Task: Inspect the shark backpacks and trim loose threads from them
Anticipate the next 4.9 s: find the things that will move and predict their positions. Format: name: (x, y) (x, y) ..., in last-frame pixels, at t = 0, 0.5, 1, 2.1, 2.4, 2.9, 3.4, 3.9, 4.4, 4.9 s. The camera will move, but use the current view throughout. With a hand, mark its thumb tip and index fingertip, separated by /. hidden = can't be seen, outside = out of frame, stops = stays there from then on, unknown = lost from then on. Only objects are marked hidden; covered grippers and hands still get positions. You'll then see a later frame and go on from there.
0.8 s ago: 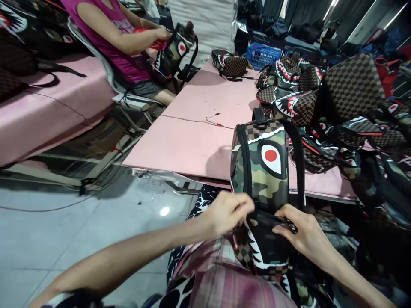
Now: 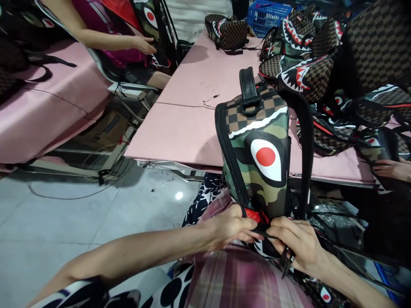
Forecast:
checkered camo shark backpack: (259, 175) (265, 168) (244, 173) (257, 183) (271, 148) (286, 146) (296, 154) (295, 148) (278, 139) (287, 136)
small black thread snips: (287, 259) (298, 232) (267, 259) (313, 194) (388, 168) outside outside outside outside (408, 68)
left hand: (267, 226)/(263, 225) (259, 210)/(256, 207) (241, 231)/(243, 238) unknown
right hand: (280, 238)/(267, 236) (280, 219)/(281, 225) (269, 234)/(265, 240) (299, 186)/(303, 172) (346, 160)/(342, 145) outside outside (403, 96)/(388, 78) (403, 50)/(365, 63) (342, 135)/(380, 100)

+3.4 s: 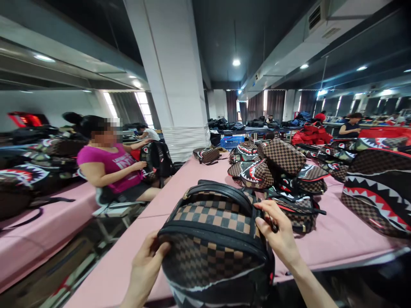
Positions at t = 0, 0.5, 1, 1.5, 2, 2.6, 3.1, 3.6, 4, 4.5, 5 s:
checkered camo shark backpack: (217, 252) (218, 247) (213, 241) (210, 240) (194, 235) (186, 236) (192, 241) (188, 246) (187, 236) (196, 228) (193, 231)
small black thread snips: (272, 222) (266, 201) (261, 186) (257, 188) (252, 190) (238, 213) (217, 248) (256, 223) (239, 219) (244, 212) (244, 205)
left hand: (168, 241)/(166, 236) (166, 265)/(167, 255) (190, 239)/(196, 227) (188, 249)/(197, 243) (122, 238)/(132, 231) (173, 268)/(174, 263) (212, 280)/(215, 259) (155, 256)/(152, 279) (174, 237)/(178, 226) (199, 223)/(199, 210) (198, 230)/(202, 211)
right hand: (258, 218)/(254, 206) (254, 203)/(249, 195) (250, 184)/(248, 184) (231, 233)/(247, 207) (239, 199)/(240, 189) (216, 216)/(224, 209) (206, 239)/(213, 244) (242, 218)/(252, 226) (230, 212)/(234, 222) (240, 206)/(237, 208) (233, 200)/(235, 203)

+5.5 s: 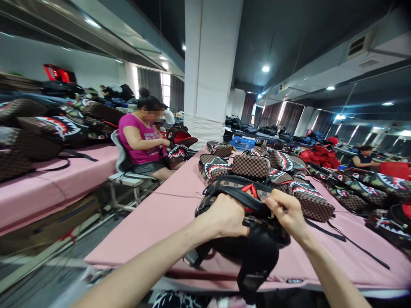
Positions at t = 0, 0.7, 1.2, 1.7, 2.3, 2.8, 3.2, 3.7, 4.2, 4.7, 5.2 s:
checkered camo shark backpack: (241, 221) (238, 221) (242, 222) (246, 220) (247, 226) (241, 232) (237, 240) (233, 244) (234, 244) (233, 271) (211, 281)
small black thread snips: hidden hidden hidden hidden hidden (313, 199) (293, 207) (270, 216) (277, 219) (302, 206) (236, 269)
left hand: (252, 225)/(252, 206) (230, 176)/(230, 181) (242, 177)/(230, 184) (270, 227)/(260, 222) (273, 240)/(250, 230) (252, 184)/(237, 198) (252, 187)/(237, 202) (210, 209)/(212, 226) (237, 225)/(234, 213) (224, 190)/(232, 195) (191, 260)/(207, 273)
right hand: (266, 193)/(266, 204) (239, 174)/(246, 183) (268, 190)/(269, 196) (266, 187)/(273, 194) (268, 191)/(268, 197) (294, 193)/(287, 201) (255, 219)/(252, 222) (253, 217)/(255, 222) (259, 217)/(264, 224) (274, 207)/(280, 209) (224, 281)/(235, 286)

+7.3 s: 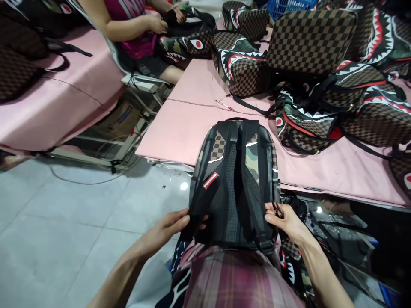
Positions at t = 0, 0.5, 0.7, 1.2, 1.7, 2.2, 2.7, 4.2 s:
checkered camo shark backpack: (235, 187) (239, 187) (237, 187) (236, 184) (236, 169) (238, 168) (238, 159) (249, 169)
small black thread snips: (277, 210) (294, 192) (298, 186) (298, 156) (298, 150) (288, 125) (298, 120) (319, 168)
left hand: (192, 218)/(202, 213) (210, 196)/(213, 194) (204, 183)/(206, 180) (208, 150)/(204, 140) (207, 133)/(201, 122) (244, 110)/(246, 100) (260, 100)/(253, 110) unknown
right hand: (264, 217)/(263, 211) (277, 193)/(275, 191) (290, 188)/(288, 191) (285, 154)/(288, 148) (286, 147)/(287, 145) (280, 124)/(281, 120) (290, 118)/(288, 117) (303, 168)/(298, 168)

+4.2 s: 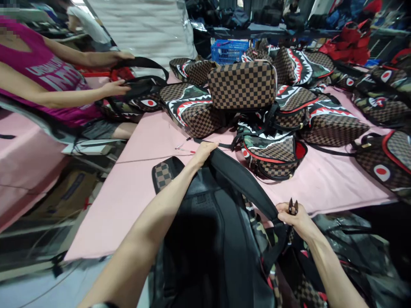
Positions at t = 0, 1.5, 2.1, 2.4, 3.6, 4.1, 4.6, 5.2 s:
checkered camo shark backpack: (215, 240) (218, 250) (219, 262) (215, 266) (199, 254) (192, 235) (181, 237) (183, 268)
small black thread snips: (293, 208) (280, 198) (277, 215) (273, 216) (275, 206) (219, 181) (167, 159) (190, 153)
right hand: (276, 215)/(273, 211) (265, 202)/(272, 211) (258, 217)/(260, 220) (257, 224)/(267, 235) (268, 204)/(267, 190) (230, 197)/(231, 186) (156, 170)/(161, 170) (178, 160)/(182, 156)

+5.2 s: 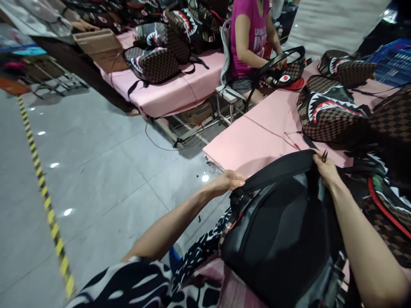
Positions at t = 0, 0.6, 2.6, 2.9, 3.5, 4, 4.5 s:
checkered camo shark backpack: (283, 231) (284, 251) hidden (280, 250) (279, 245) (286, 251) (287, 252)
small black thread snips: (324, 157) outside outside outside (328, 269) (363, 248) (355, 236)
left hand: (247, 187)/(249, 188) (248, 208)/(253, 205) unknown
right hand: (311, 155)/(309, 152) outside outside outside (330, 275)/(323, 263) (367, 256)/(364, 246) (362, 241)/(356, 235)

